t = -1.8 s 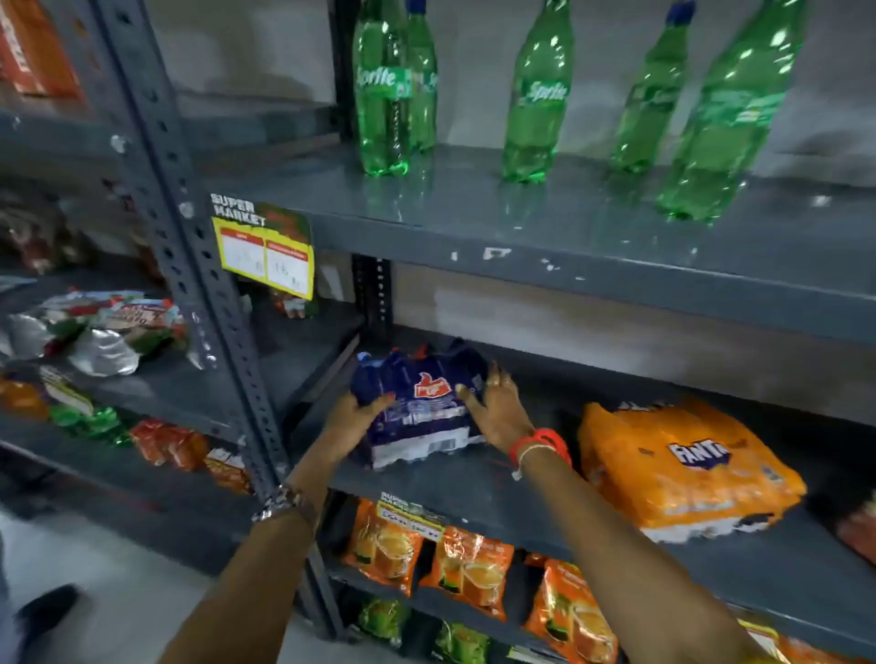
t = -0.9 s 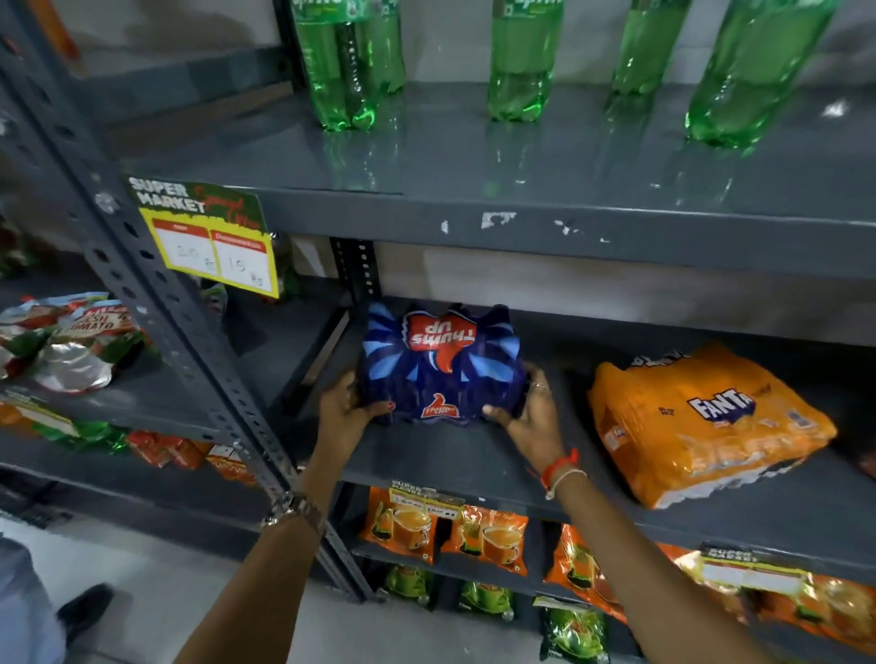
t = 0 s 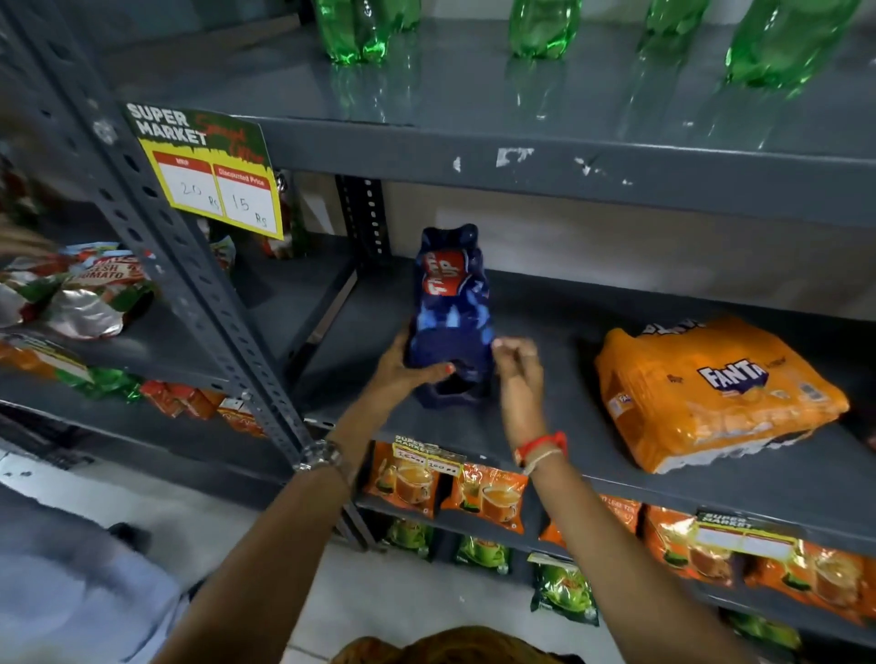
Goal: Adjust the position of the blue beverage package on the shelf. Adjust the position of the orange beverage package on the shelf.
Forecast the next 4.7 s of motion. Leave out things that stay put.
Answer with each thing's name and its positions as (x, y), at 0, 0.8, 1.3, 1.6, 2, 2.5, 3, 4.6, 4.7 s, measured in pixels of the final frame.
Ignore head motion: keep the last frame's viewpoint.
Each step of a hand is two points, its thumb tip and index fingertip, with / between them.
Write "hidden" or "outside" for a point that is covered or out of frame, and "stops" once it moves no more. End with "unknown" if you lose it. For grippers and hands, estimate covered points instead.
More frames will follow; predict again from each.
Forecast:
blue Thums Up bottle pack: (452, 315) (431, 312) (432, 348) (431, 355) (421, 353) (403, 349) (374, 345) stops
orange Fanta bottle pack: (719, 390) (719, 390) (719, 390) (719, 390) (719, 390) (719, 390) (718, 397) (739, 365) (744, 366)
left hand: (449, 372)/(430, 331) (366, 320)/(359, 319) (349, 341)/(346, 331) (347, 353)/(350, 342) (347, 348)/(340, 339) (350, 357)/(336, 349) (683, 365)/(640, 380) (780, 430)/(695, 358) (777, 424)/(692, 345)
right hand: (492, 344)/(489, 345) (510, 286)/(504, 294) (520, 359)/(519, 373) (519, 374)/(516, 379) (520, 375)/(518, 385) (529, 383)/(530, 385) (771, 360)/(786, 373) (841, 344)/(836, 353) (851, 367)/(841, 363)

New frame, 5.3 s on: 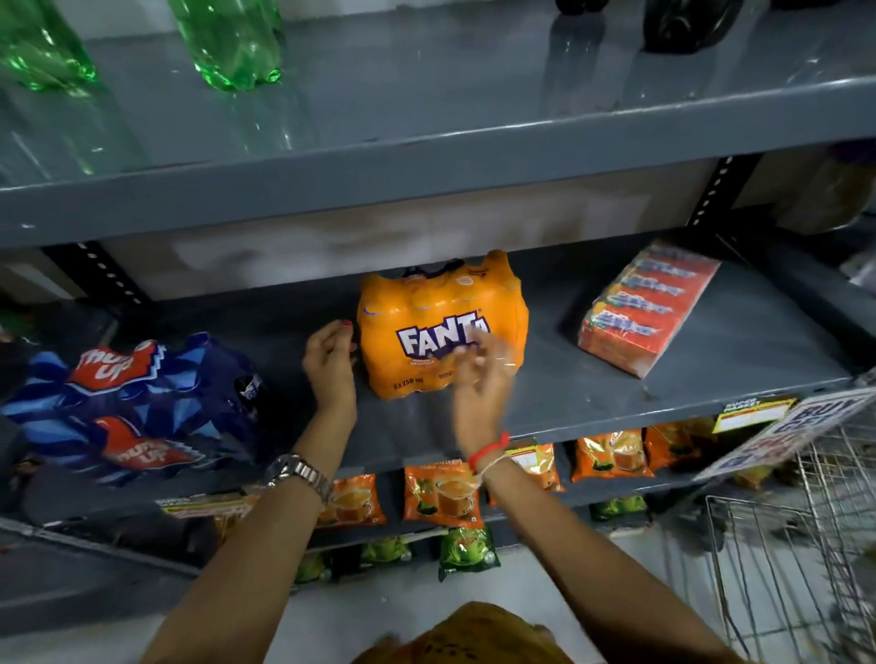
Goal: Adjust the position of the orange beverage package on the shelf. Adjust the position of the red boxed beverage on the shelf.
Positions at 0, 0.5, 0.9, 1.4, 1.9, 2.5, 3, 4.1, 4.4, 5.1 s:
orange Fanta bottle pack: (442, 326) (448, 333) (496, 356) stops
red Maaza carton pack: (649, 308) (649, 308) (649, 308) (649, 308) (649, 308) (621, 310) (640, 295) (709, 302) (685, 304) (684, 300)
left hand: (351, 326)/(345, 322) (366, 337)/(375, 342) (415, 364)/(415, 365) (419, 384)/(401, 377) (628, 405)/(631, 406) (634, 317)/(602, 335) (642, 315)/(620, 293) (715, 297)/(694, 285) (624, 312)/(611, 309) (647, 314)/(631, 310)
right hand: (459, 348)/(464, 330) (525, 309)/(514, 312) (582, 333)/(570, 333) (601, 356)/(592, 344) (696, 348)/(690, 332) (691, 256)/(700, 256) (723, 284)/(718, 267) (795, 335)/(783, 340) (703, 374)/(684, 351) (763, 268)/(770, 279)

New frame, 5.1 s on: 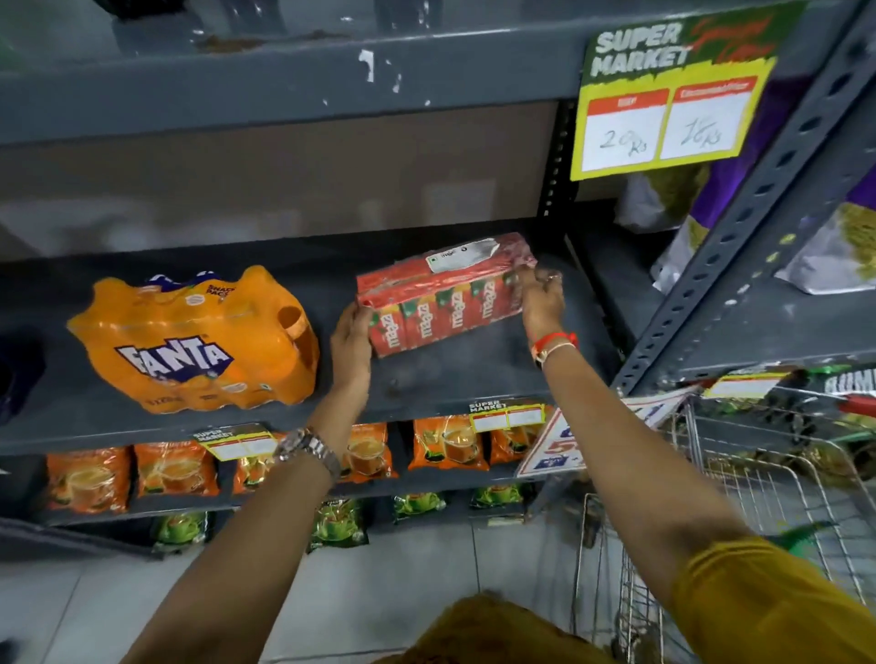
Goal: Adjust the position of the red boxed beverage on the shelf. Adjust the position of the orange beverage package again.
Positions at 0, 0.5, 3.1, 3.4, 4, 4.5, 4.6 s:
red Maaza carton pack: (445, 293) (483, 321) (478, 339) stops
left hand: (373, 305)/(373, 300) (396, 322)/(407, 319) (95, 355)/(135, 342) (94, 361)/(132, 349) (90, 362)/(118, 353) (71, 359)/(113, 350) (57, 368)/(110, 353)
right hand: (522, 265)/(527, 276) (567, 315)/(573, 325) (287, 335)/(292, 333) (282, 333)/(282, 333) (286, 334)/(299, 331) (281, 334)/(294, 333) (288, 352)/(315, 341)

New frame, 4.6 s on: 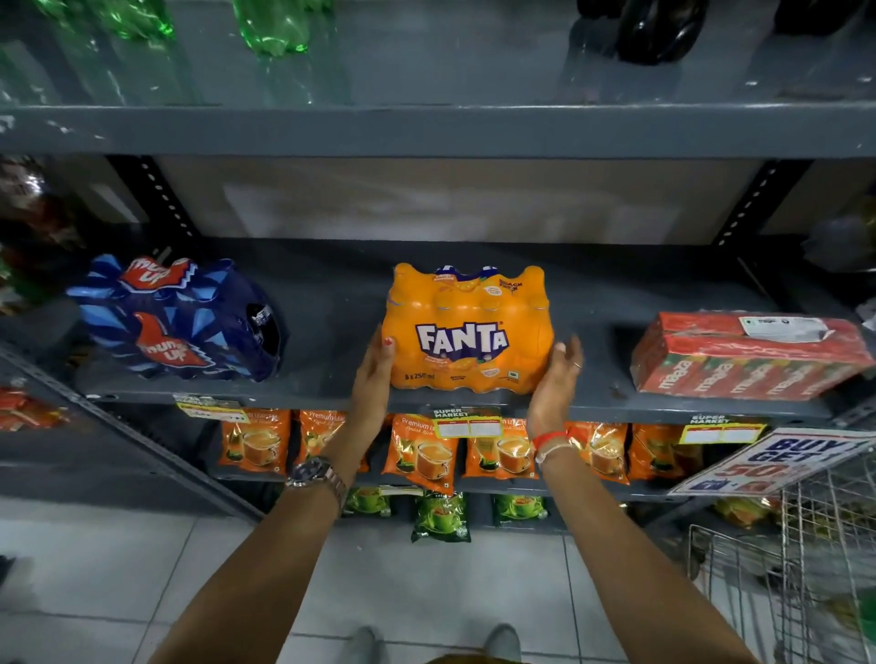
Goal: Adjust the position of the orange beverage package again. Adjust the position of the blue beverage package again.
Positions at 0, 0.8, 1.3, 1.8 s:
blue Thums Up bottle pack: (178, 319) (178, 319) (190, 321) (200, 319)
left hand: (394, 336)/(394, 328) (50, 302)/(114, 309) (91, 301)/(135, 312) (96, 304)/(152, 313)
right hand: (561, 346)/(564, 340) (253, 316)/(261, 313) (261, 303)/(253, 311) (274, 304)/(258, 317)

